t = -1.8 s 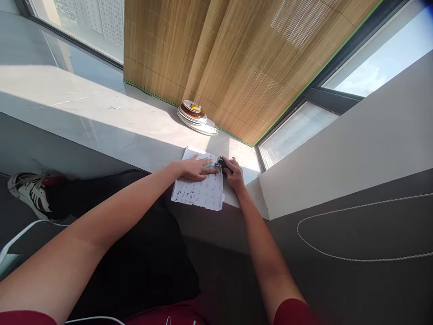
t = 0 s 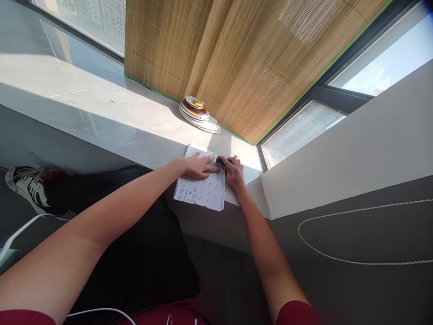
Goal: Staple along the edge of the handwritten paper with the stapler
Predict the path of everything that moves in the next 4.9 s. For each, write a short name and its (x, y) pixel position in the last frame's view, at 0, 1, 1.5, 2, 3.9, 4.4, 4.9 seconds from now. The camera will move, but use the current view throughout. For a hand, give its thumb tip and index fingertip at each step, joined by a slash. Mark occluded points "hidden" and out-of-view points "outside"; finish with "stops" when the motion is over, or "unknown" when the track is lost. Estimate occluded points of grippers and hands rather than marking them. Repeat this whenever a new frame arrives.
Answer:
black stapler: (222, 162) (234, 162) (208, 157) (200, 158) (200, 158) (200, 158) (205, 157)
left hand: (209, 178)/(219, 172) (209, 175)/(215, 164) (191, 145)/(200, 143) (194, 145)/(200, 147) (193, 138)/(195, 145) (183, 145)/(191, 142) (186, 150)/(191, 146)
right hand: (226, 166)/(220, 156) (234, 165)/(237, 159) (207, 161)/(210, 157) (240, 161)/(242, 163) (193, 141)/(197, 136) (203, 147)/(207, 142) (200, 159)/(204, 153)

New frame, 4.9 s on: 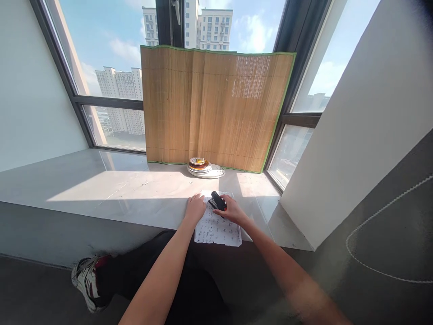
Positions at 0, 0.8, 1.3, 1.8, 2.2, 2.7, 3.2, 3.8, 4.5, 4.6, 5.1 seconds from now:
black stapler: (218, 202) (218, 205) (217, 205) (206, 198) (212, 193) (220, 207) stops
right hand: (215, 205)/(217, 199) (232, 199)/(234, 212) (219, 204)/(220, 198) (212, 201)/(205, 198) (217, 198)/(212, 193) (214, 198)/(216, 194) (208, 191)/(207, 191) (247, 189)/(248, 191) (245, 184)/(244, 186) (237, 188)/(237, 191) (229, 193)/(231, 197)

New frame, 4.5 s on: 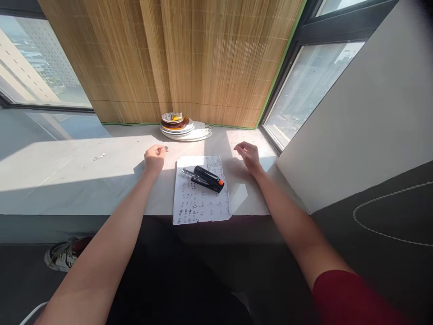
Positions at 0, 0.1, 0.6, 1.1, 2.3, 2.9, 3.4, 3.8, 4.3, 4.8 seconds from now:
black stapler: (207, 179) (207, 179) (207, 179) (207, 179) (207, 178) (212, 167) (212, 167) (213, 166) stops
left hand: (166, 149)/(167, 149) (166, 150)/(169, 148) (171, 157)/(175, 157) (169, 168)/(177, 166) (182, 167)/(182, 166) (196, 168)/(198, 164) (196, 167)/(197, 164) stops
right hand: (236, 147)/(234, 150) (226, 153)/(226, 157) (216, 162)/(219, 166) (216, 163)/(220, 168) (206, 184)/(202, 170) (210, 170)/(204, 160) (211, 170)/(204, 159) (211, 169)/(206, 159) stops

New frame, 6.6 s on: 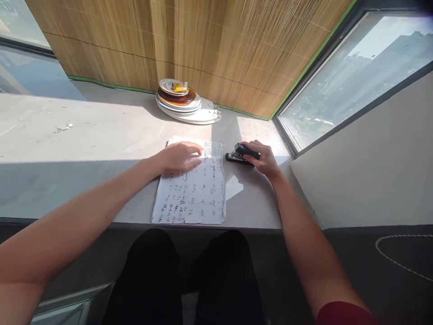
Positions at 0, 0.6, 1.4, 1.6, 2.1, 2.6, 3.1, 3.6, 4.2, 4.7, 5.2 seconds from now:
black stapler: (244, 154) (230, 157) (226, 158) (227, 158) (226, 158) (223, 158) (222, 157) (223, 158) (222, 159) (236, 156) (241, 151)
handwritten paper: (191, 182) (198, 190) stops
left hand: (198, 164)/(202, 161) (204, 182)/(220, 169) (205, 183)/(219, 169) (205, 182)/(218, 170) (205, 181)/(219, 167) (204, 181)/(220, 169) (204, 181)/(220, 168) (205, 181)/(220, 168) (205, 181)/(220, 168) (205, 179)/(220, 163) (204, 177)/(215, 165)
right hand: (243, 156)/(237, 146) (230, 160)/(218, 148) (227, 162)/(215, 148) (228, 161)/(216, 147) (229, 159)/(215, 147) (226, 160)/(213, 149) (224, 163)/(213, 149) (224, 162)/(212, 149) (221, 165)/(209, 152) (239, 158)/(227, 143) (236, 158)/(235, 141)

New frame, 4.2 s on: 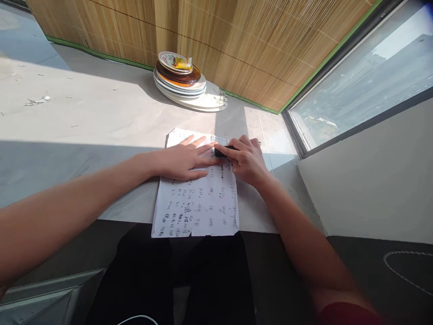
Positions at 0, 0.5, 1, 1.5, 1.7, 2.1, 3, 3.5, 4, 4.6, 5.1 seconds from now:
black stapler: (225, 152) (242, 150) (247, 144) (245, 140) (245, 138) (243, 139) (207, 170) stops
left hand: (205, 176)/(223, 162) (205, 174)/(223, 156) (204, 171)/(217, 159) (173, 132)/(180, 128) (127, 144)/(120, 133) (120, 148)/(114, 134) (117, 148)/(112, 134) (115, 145)/(116, 139) (35, 129)/(66, 124) (117, 159)/(135, 150) (167, 180)/(178, 166)
right hand: (224, 159)/(212, 143) (245, 152)/(234, 134) (242, 152)/(242, 132) (244, 146)/(246, 128) (244, 144)/(248, 127) (247, 146)/(257, 126) (274, 146)/(264, 141) (211, 141)/(212, 130) (126, 127)/(130, 108) (201, 146)/(200, 133) (224, 148)/(215, 142)

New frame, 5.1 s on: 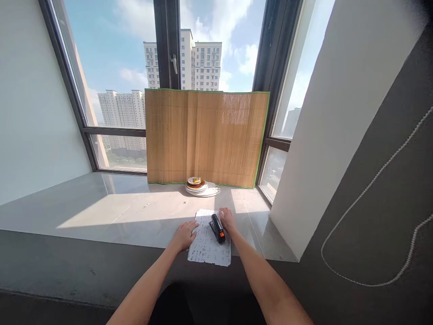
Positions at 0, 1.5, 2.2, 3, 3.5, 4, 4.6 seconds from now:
black stapler: (217, 228) (213, 228) (209, 227) (211, 225) (210, 223) (204, 223) (214, 223)
left hand: (195, 232)/(200, 225) (200, 235)/(196, 220) (199, 234)/(194, 219) (198, 234)/(194, 220) (187, 215)/(196, 214) (192, 220)/(196, 217) (185, 222)/(187, 217)
right hand: (220, 211)/(217, 210) (226, 222)/(225, 229) (215, 226)/(216, 220) (214, 232)/(212, 227) (217, 231)/(209, 223) (212, 229)/(203, 223) (215, 229)/(214, 222)

